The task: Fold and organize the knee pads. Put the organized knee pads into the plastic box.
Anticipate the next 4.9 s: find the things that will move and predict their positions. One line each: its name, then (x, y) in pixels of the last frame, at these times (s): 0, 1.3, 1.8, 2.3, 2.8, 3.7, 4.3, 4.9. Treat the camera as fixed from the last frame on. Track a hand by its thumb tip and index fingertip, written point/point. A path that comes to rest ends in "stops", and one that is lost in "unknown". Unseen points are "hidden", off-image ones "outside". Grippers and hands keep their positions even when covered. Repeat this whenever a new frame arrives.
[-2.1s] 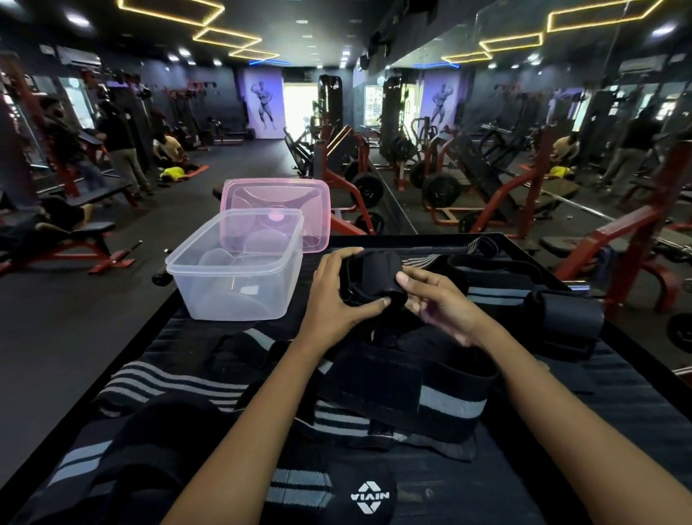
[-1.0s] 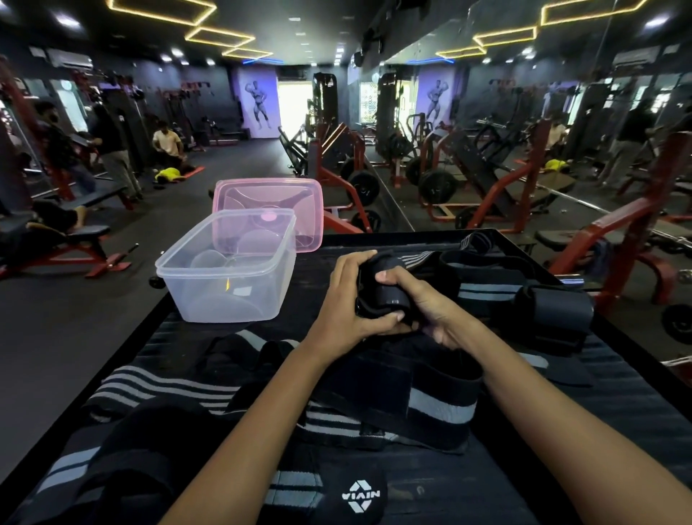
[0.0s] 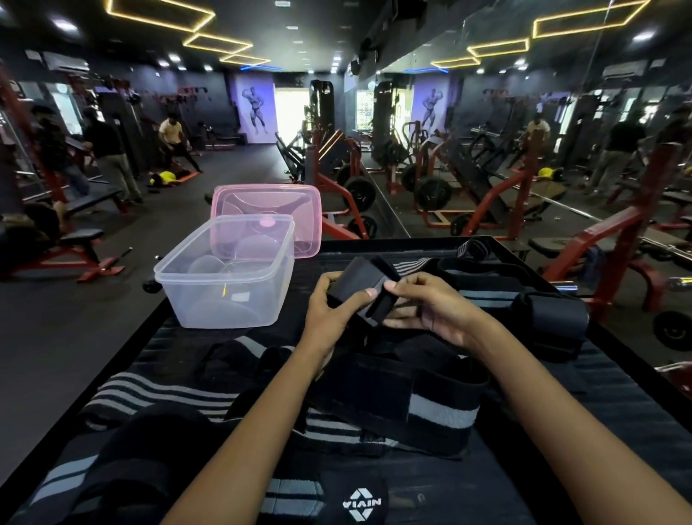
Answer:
rolled black knee pad: (363, 290) (392, 309) (349, 283) (242, 212) (186, 217) (203, 230) (214, 240) (223, 257)
rolled black knee pad: (551, 324) (555, 298) (457, 280) (338, 222) (250, 215) (264, 251) (251, 254) (251, 254)
left hand: (377, 296)/(358, 282) (404, 312)/(380, 285) (357, 284)/(342, 273) (253, 212)/(231, 196) (197, 214)/(172, 206) (214, 231)/(188, 221) (220, 231)/(211, 220) (207, 256)/(206, 220)
right hand: (385, 286)/(396, 293) (529, 320)/(549, 286) (456, 281)/(450, 269) (331, 225)/(353, 212) (243, 223)/(268, 200) (269, 261)/(274, 238) (223, 249)/(216, 216) (218, 264)/(237, 247)

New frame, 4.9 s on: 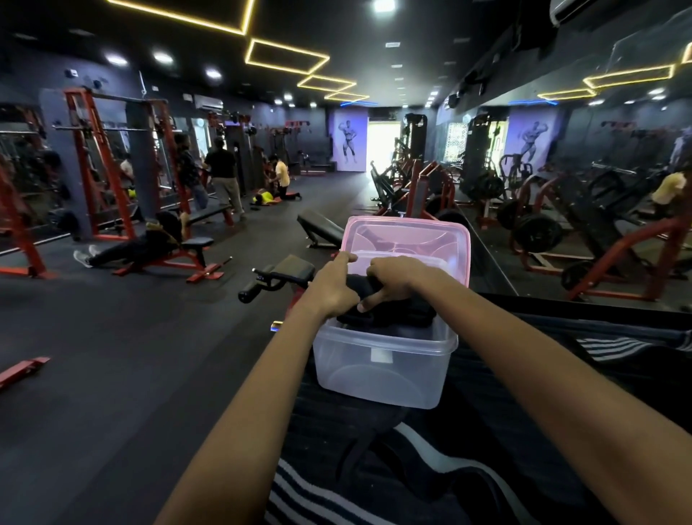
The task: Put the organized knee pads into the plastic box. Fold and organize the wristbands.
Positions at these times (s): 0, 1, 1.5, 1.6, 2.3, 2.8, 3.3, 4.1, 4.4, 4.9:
rolled black knee pad: (365, 302) (375, 314) (387, 317) (388, 316) (409, 319) (417, 320) (439, 327) (431, 329) stops
rolled black knee pad: (414, 311) (414, 311) (414, 311) (415, 308) (417, 292) (412, 290) (438, 298) stops
black wristband with one grey stripe: (454, 465) (454, 465) (454, 465) (454, 465) (454, 465) (454, 465) (454, 465) (454, 465) (454, 465) outside
left hand: (353, 300)/(353, 257) (357, 302)/(355, 263) (376, 333)/(376, 301) (371, 331)/(375, 302) (395, 329)/(387, 296) (398, 336)/(396, 313) (470, 307)/(463, 281) (667, 480)/(662, 446) (677, 490)/(672, 458) outside
right hand: (359, 310)/(378, 290) (381, 325)/(392, 301) (393, 335)/(393, 306) (401, 339)/(388, 303) (410, 281)/(394, 277) (422, 294)/(402, 281) (497, 301)/(481, 286) outside outside outside

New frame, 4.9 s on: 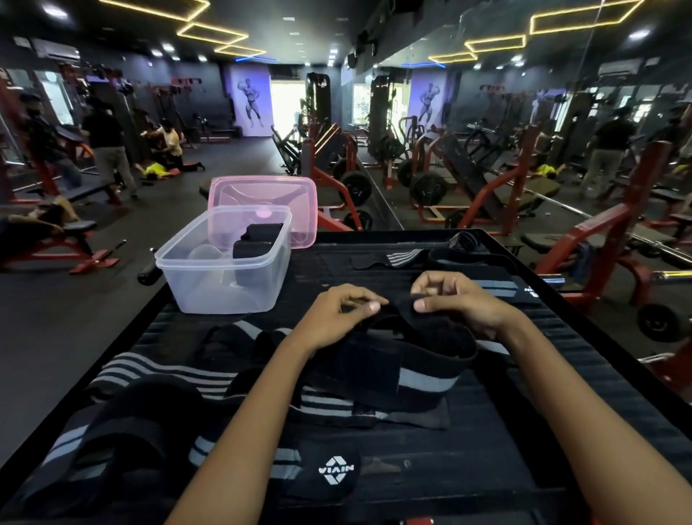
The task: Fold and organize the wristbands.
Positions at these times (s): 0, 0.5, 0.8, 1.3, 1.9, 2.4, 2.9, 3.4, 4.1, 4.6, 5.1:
black wristband with one grey stripe: (384, 359) (383, 347) (381, 321) (363, 260) (344, 235) (333, 290) (366, 281) (384, 282) (376, 300) (357, 324) (370, 326)
black wristband with one grey stripe: (487, 347) (487, 347) (487, 347) (487, 347) (487, 347) (442, 321) (526, 347) stops
left hand: (378, 307)/(386, 300) (393, 327)/(388, 320) (358, 339)/(351, 329) (357, 271)/(365, 254) (344, 239)/(348, 227) (330, 277)/(335, 267) (359, 258)/(362, 243) (356, 246)/(357, 238) (404, 257)/(377, 274) (330, 299)/(331, 287) (313, 296)/(320, 286)
right hand: (416, 308)/(415, 296) (448, 265)/(458, 251) (490, 249)/(498, 248) (491, 256)/(490, 252) (415, 285)/(420, 244) (407, 307)/(408, 276) (381, 317)/(392, 277) (387, 299)/(378, 293) (403, 320)/(375, 282) (440, 368)/(382, 354) (489, 336)/(444, 330)

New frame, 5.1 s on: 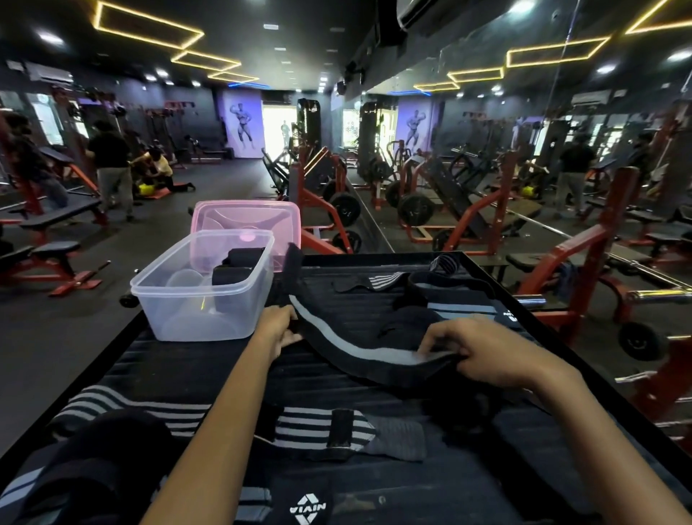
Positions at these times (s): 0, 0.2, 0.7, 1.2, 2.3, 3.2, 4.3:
black wristband with one grey stripe: (351, 351) (357, 340) (347, 325) (348, 319) (353, 332) (337, 326) (314, 314)
left hand: (293, 322)/(300, 312) (295, 323)/(296, 307) (293, 312)/(280, 281) (314, 343)/(312, 344) (342, 361)/(335, 346) (328, 335)/(298, 295) (285, 306)/(295, 286)
right hand: (464, 362)/(420, 357) (442, 314)/(418, 306) (392, 242)/(383, 237) (375, 299)/(360, 273) (338, 379)/(338, 332) (349, 355)/(353, 357) (318, 329)/(315, 313)

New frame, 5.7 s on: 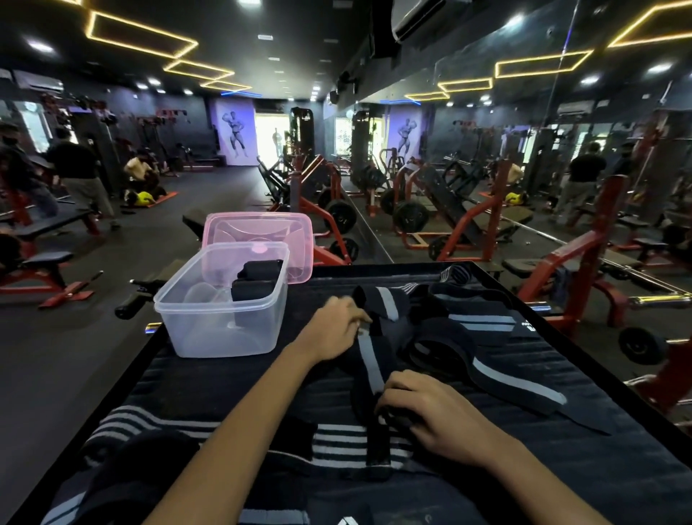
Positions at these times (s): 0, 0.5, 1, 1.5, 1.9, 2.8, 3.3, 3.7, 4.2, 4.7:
black wristband with one grey stripe: (370, 355) (372, 360) (372, 363) (373, 379) (373, 377) (375, 362) (377, 337) (384, 314) (379, 324) (387, 325)
black wristband with one grey stripe: (481, 365) (481, 365) (481, 365) (419, 352) (470, 374) (517, 378) stops
left hand: (355, 322)/(367, 320) (363, 324)/(360, 316) (373, 307)/(363, 301) (371, 311)/(368, 300) (372, 309)/(366, 299) (370, 458)/(381, 407) (367, 366)/(382, 330) (385, 333)/(375, 285) (379, 339)/(376, 305) (383, 345)/(383, 307)
right hand: (392, 412)/(374, 410) (391, 424)/(371, 418) (376, 421)/(374, 432) (383, 331)/(386, 296) (443, 332)/(441, 326) (388, 426)/(382, 420) (381, 339)/(383, 332) (387, 325)/(390, 306) (383, 347)/(378, 312) (394, 313)/(399, 305)

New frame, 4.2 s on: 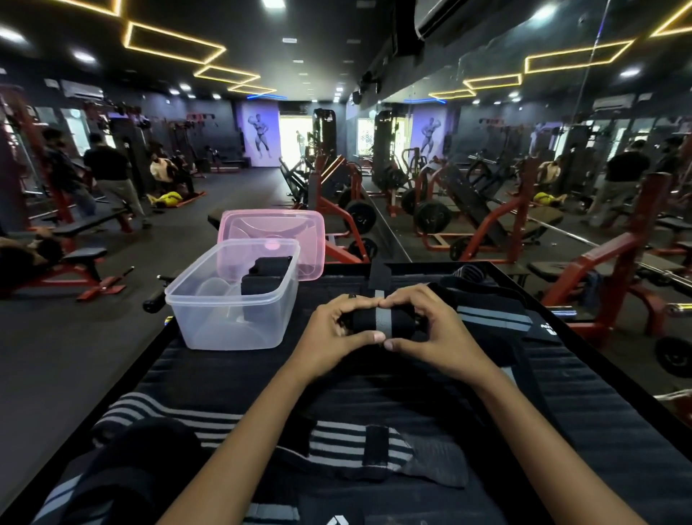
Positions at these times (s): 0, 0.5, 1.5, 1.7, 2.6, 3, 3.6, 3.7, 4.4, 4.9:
black wristband with one grey stripe: (382, 320) (389, 322) (395, 314) (397, 314) (388, 317) (384, 318) (373, 320) (380, 311) (372, 310) (350, 304)
black wristband with several thin grey stripes: (460, 277) (460, 277) (460, 277) (460, 277) (460, 277) (460, 277) (460, 277) (460, 277) (383, 362) (387, 361)
left hand: (381, 336)/(379, 301) (384, 343)/(385, 303) (390, 331)/(385, 290) (388, 337)/(390, 296) (390, 331)/(382, 305) (392, 336)/(384, 297) (384, 315)/(377, 304) (394, 335)/(380, 287) (370, 302)/(367, 292) (346, 293)/(340, 280)
right hand: (384, 345)/(381, 309) (395, 309)/(402, 302) (393, 336)/(391, 302) (394, 329)/(394, 302) (393, 340)/(392, 303) (384, 340)/(383, 311) (384, 335)/(390, 299) (390, 322)/(395, 295) (380, 364)/(379, 324) (386, 372)/(372, 341)

